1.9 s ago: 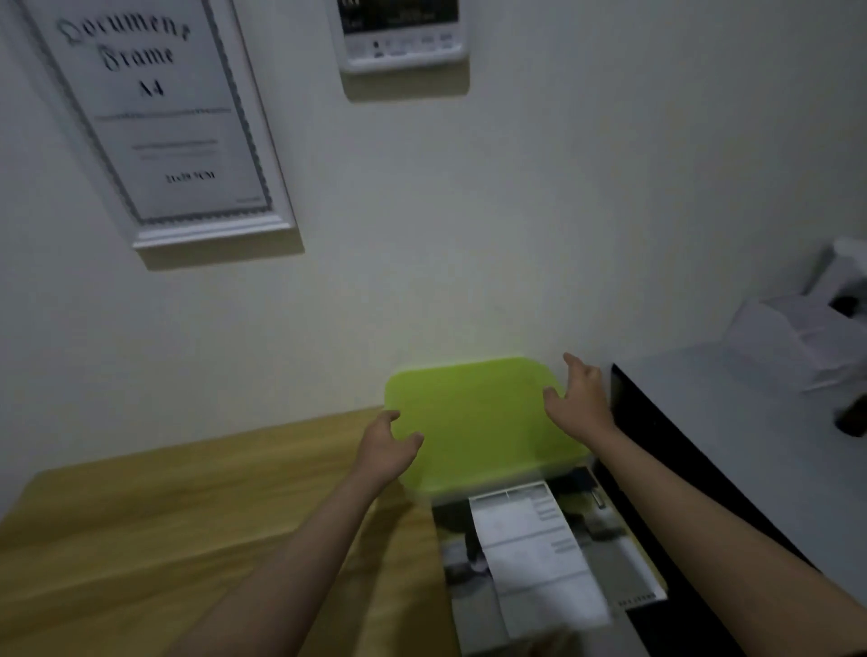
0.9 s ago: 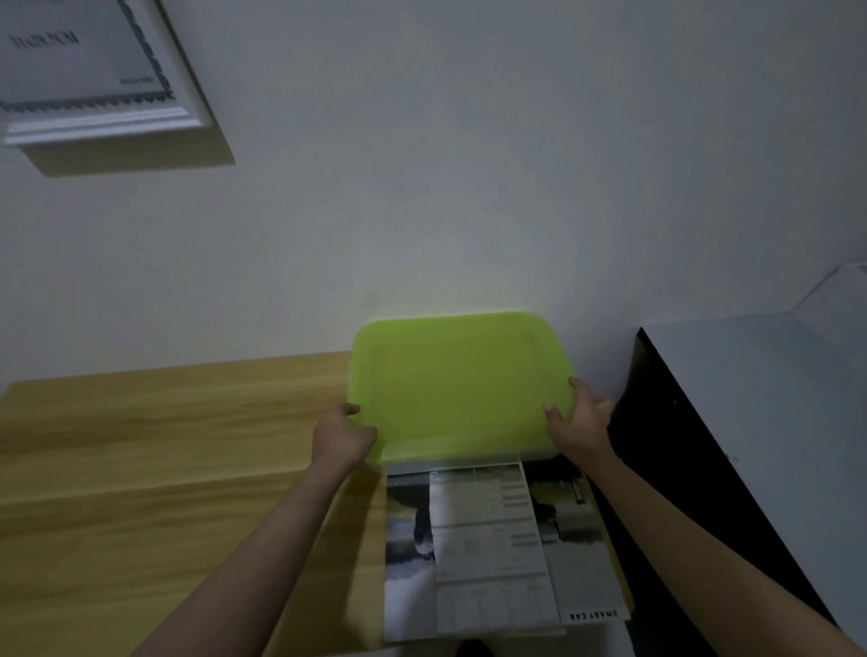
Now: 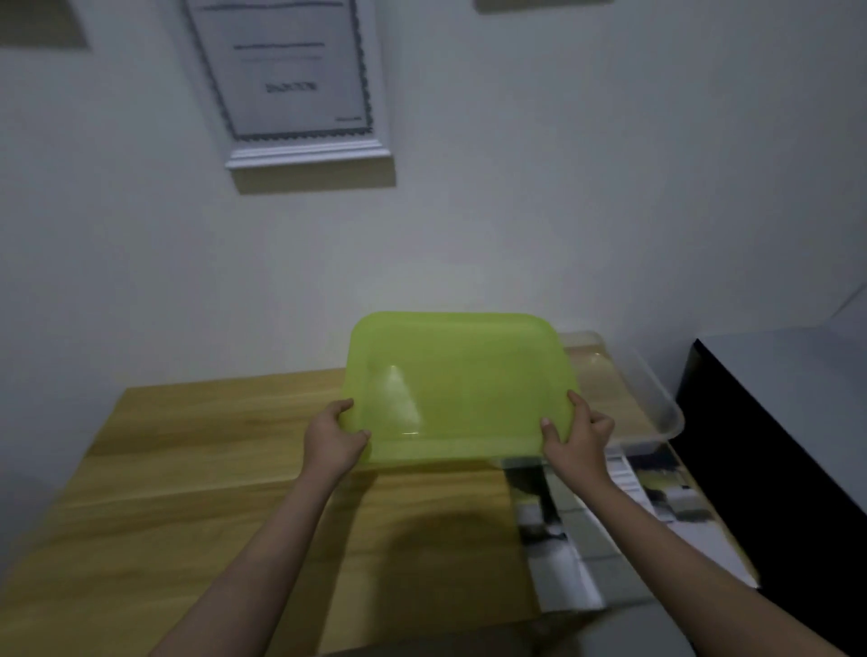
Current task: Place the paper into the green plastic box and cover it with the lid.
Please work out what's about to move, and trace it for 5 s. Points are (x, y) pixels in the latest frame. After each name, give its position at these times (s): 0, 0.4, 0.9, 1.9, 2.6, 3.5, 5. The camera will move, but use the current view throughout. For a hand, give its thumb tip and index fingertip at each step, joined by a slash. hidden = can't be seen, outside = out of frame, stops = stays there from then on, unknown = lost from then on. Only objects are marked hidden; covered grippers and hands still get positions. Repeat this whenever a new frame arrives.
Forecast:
green plastic lid: (458, 386) (275, 421) (214, 437) (227, 437) stops
papers (white form and car brochure): (626, 526) (626, 526) (626, 526) (626, 526) (605, 524) (628, 545) (567, 387)
left hand: (369, 433)/(353, 402) (163, 485)/(156, 455) (107, 496)/(106, 471) (361, 495)/(347, 471) (590, 551)/(528, 532) (592, 567)/(542, 530) (522, 405)/(514, 387)
right hand: (543, 424)/(570, 397) (351, 448)/(386, 416) (273, 463)/(314, 433) (442, 491)/(446, 472) (655, 551)/(687, 516) (690, 599)/(732, 554) (582, 419)/(591, 405)

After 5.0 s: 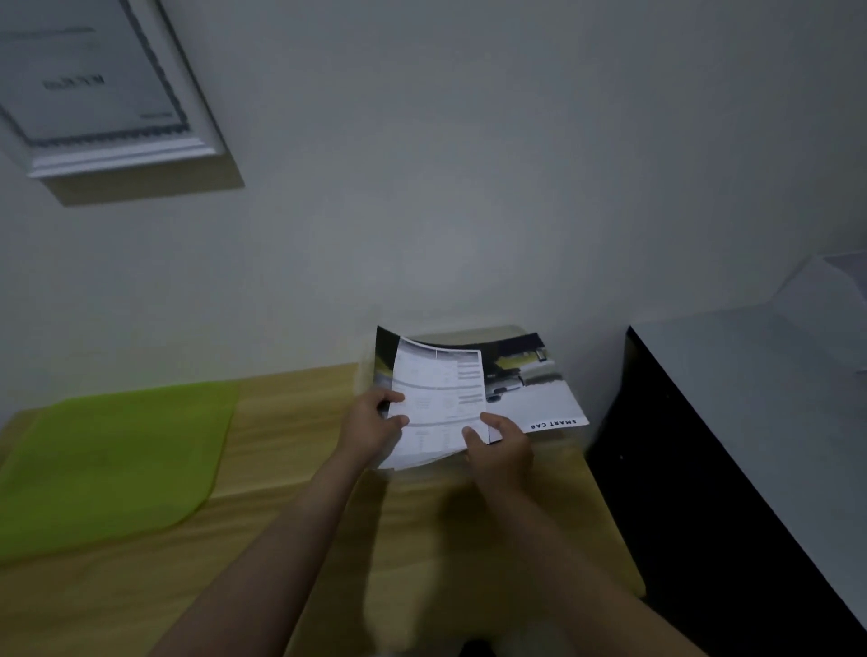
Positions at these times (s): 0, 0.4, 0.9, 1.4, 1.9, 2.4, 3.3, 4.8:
green plastic lid: (111, 465) (111, 465) (111, 465) (111, 465) (111, 465) (115, 466) (398, 399) (462, 392)
left hand: (407, 419)/(402, 398) (417, 415)/(405, 393) (431, 401)/(405, 377) (332, 402)/(319, 378) (52, 474)/(34, 463) (34, 498)/(20, 489) (324, 428)/(303, 395) (398, 425)/(374, 395)
right hand: (463, 433)/(478, 416) (456, 427)/(473, 411) (454, 415)/(471, 395) (362, 400)/(382, 380) (164, 449)/(199, 421) (157, 466)/(204, 431) (462, 405)/(492, 369) (524, 401)/(546, 368)

